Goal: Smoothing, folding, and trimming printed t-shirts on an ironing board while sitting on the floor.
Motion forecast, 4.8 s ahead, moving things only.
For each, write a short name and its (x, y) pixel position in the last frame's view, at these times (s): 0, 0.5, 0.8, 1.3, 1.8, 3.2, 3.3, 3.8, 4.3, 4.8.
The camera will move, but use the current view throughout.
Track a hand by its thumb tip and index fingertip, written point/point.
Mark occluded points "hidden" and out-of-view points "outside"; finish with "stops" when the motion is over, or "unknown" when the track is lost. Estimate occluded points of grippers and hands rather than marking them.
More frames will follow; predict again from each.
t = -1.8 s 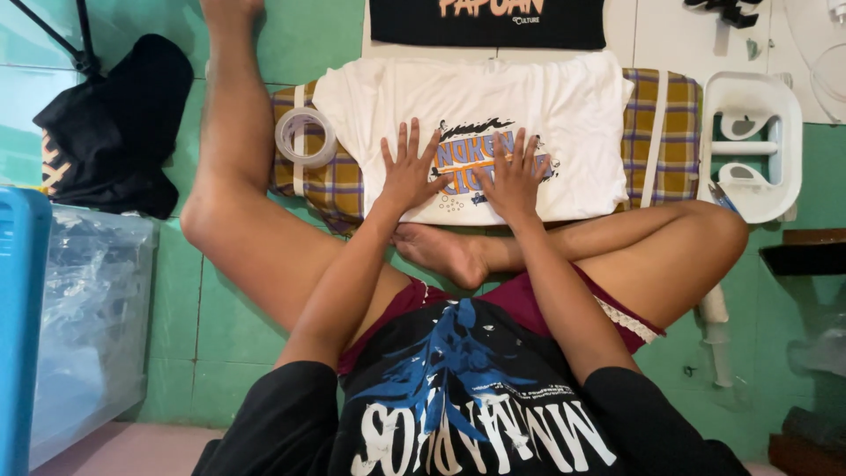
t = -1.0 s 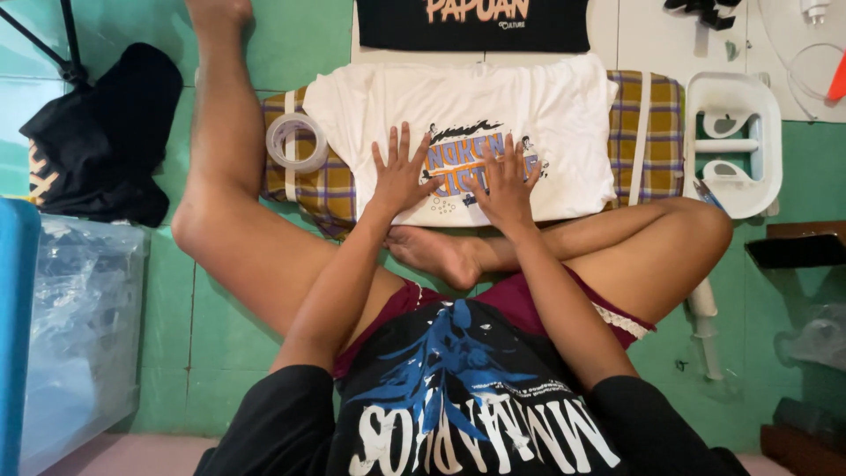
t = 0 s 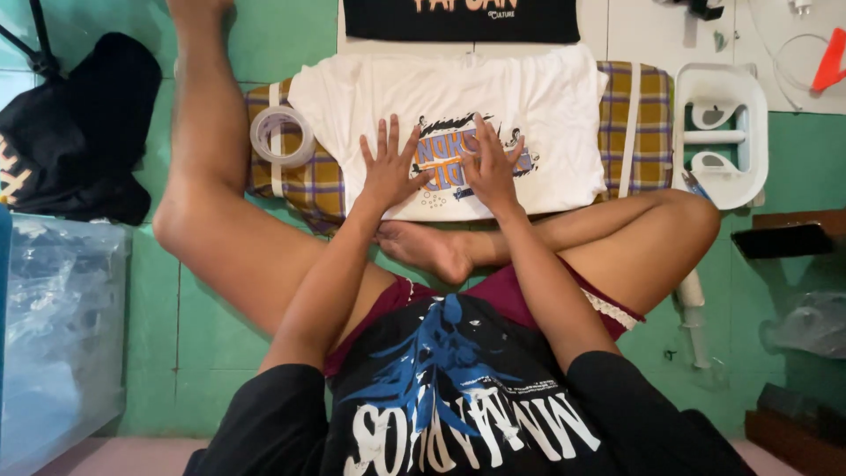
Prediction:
right hand: (463, 150)/(476, 116) (465, 153)/(477, 127) (464, 149)/(482, 120) (483, 161)/(481, 146) (503, 156)/(491, 142) (480, 138)/(488, 118) (476, 142)/(488, 124) (479, 141)/(496, 121) (498, 164)/(493, 147) (508, 164)/(503, 148)

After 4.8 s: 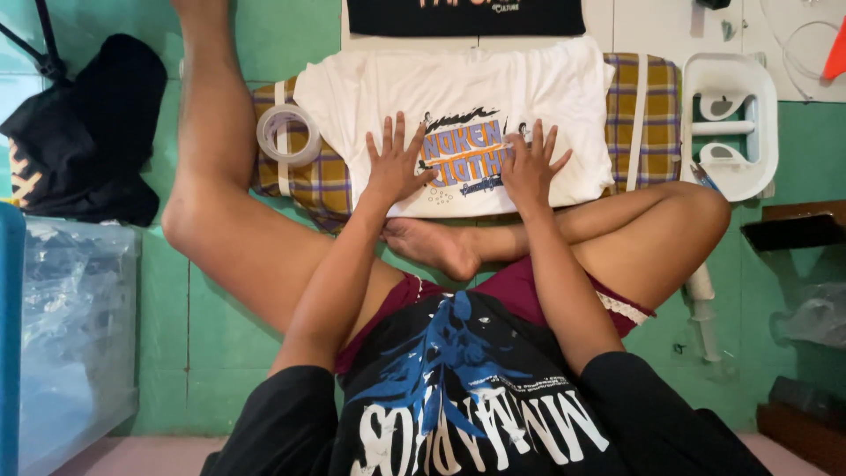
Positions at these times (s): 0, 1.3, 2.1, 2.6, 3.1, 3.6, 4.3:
right hand: (514, 158)/(509, 142) (511, 139)/(512, 109) (527, 145)/(522, 125) (533, 155)/(526, 134) (532, 155)/(524, 138) (537, 143)/(523, 134) (518, 151)/(507, 140)

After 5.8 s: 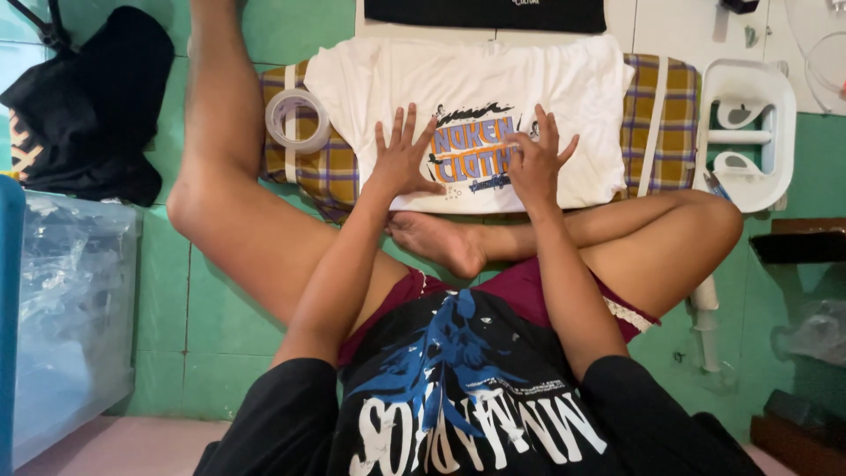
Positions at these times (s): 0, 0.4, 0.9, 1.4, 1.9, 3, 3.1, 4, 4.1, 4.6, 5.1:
right hand: (521, 153)/(507, 146) (516, 158)/(498, 154) (507, 161)/(493, 150) (496, 165)/(486, 158) (489, 175)/(479, 160) (476, 179)/(470, 154) (477, 181)/(468, 155) (468, 180)/(456, 149) (464, 184)/(452, 155) (455, 182)/(444, 150) (447, 186)/(440, 163)

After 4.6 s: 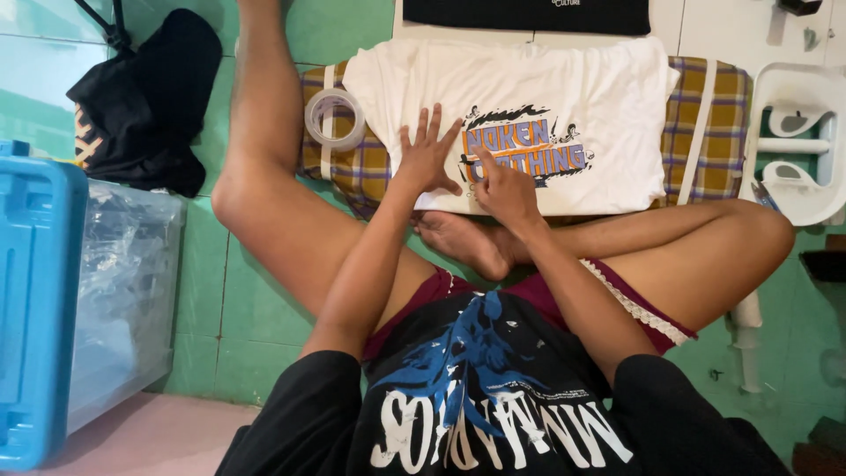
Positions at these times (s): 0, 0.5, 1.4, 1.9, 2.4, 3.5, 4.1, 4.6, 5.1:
left hand: (460, 196)/(460, 120) (459, 196)/(459, 119) (458, 198)/(459, 121) (457, 198)/(459, 122) (457, 198)/(459, 121) (466, 191)/(458, 123) (468, 174)/(457, 122) stops
right hand: (485, 181)/(476, 149) (478, 186)/(471, 162) (480, 181)/(468, 150) (484, 194)/(471, 166) (489, 204)/(473, 177) (486, 186)/(478, 153) (488, 192)/(483, 157) (489, 198)/(486, 158) (485, 212)/(486, 176)

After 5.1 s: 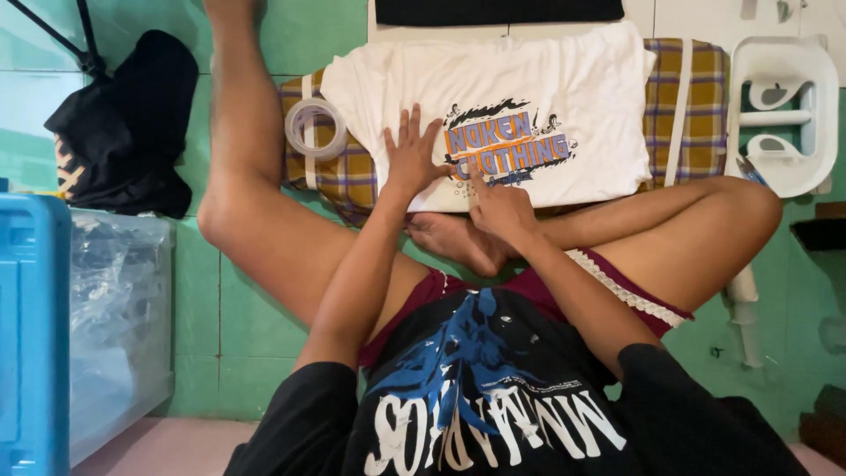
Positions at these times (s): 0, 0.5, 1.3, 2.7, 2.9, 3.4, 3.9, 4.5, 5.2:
left hand: (453, 174)/(440, 121) (454, 174)/(441, 122) (465, 180)/(452, 114) (489, 204)/(479, 134) stops
right hand: (476, 210)/(474, 173) (482, 214)/(477, 173) (487, 213)/(486, 166) (489, 208)/(484, 178) (492, 208)/(487, 179) (497, 208)/(495, 172) (501, 200)/(497, 163) (498, 191)/(496, 154) (504, 193)/(506, 150)

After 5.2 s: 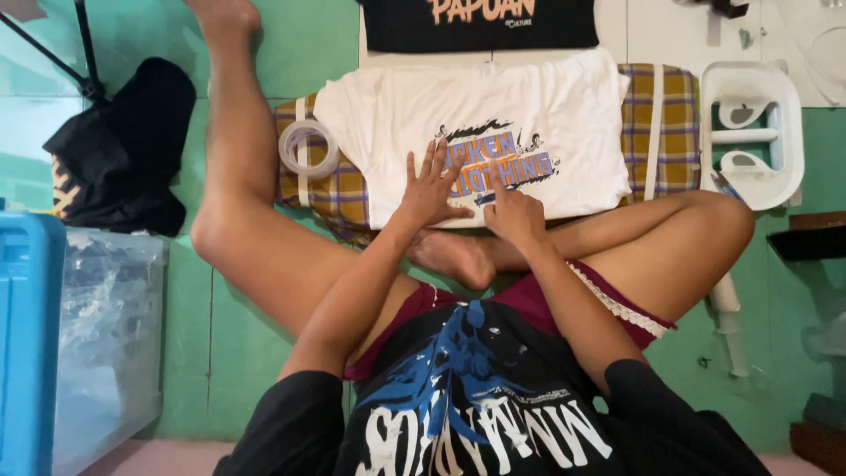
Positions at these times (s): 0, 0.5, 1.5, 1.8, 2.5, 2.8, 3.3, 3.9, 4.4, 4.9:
left hand: (476, 217)/(465, 154) (476, 214)/(463, 157) (478, 232)/(476, 189) (480, 240)/(479, 188) (485, 202)/(481, 172) (485, 203)/(481, 172) (482, 206)/(481, 173) (481, 205)/(485, 176) (482, 205)/(503, 194) (473, 205)/(508, 185)
right hand: (492, 208)/(492, 167) (493, 212)/(492, 180) (498, 215)/(499, 186) (501, 201)/(499, 175) (502, 202)/(497, 174) (502, 204)/(500, 171) (501, 205)/(499, 183) (507, 207)/(504, 188) (514, 210)/(507, 185) (516, 202)/(512, 183)

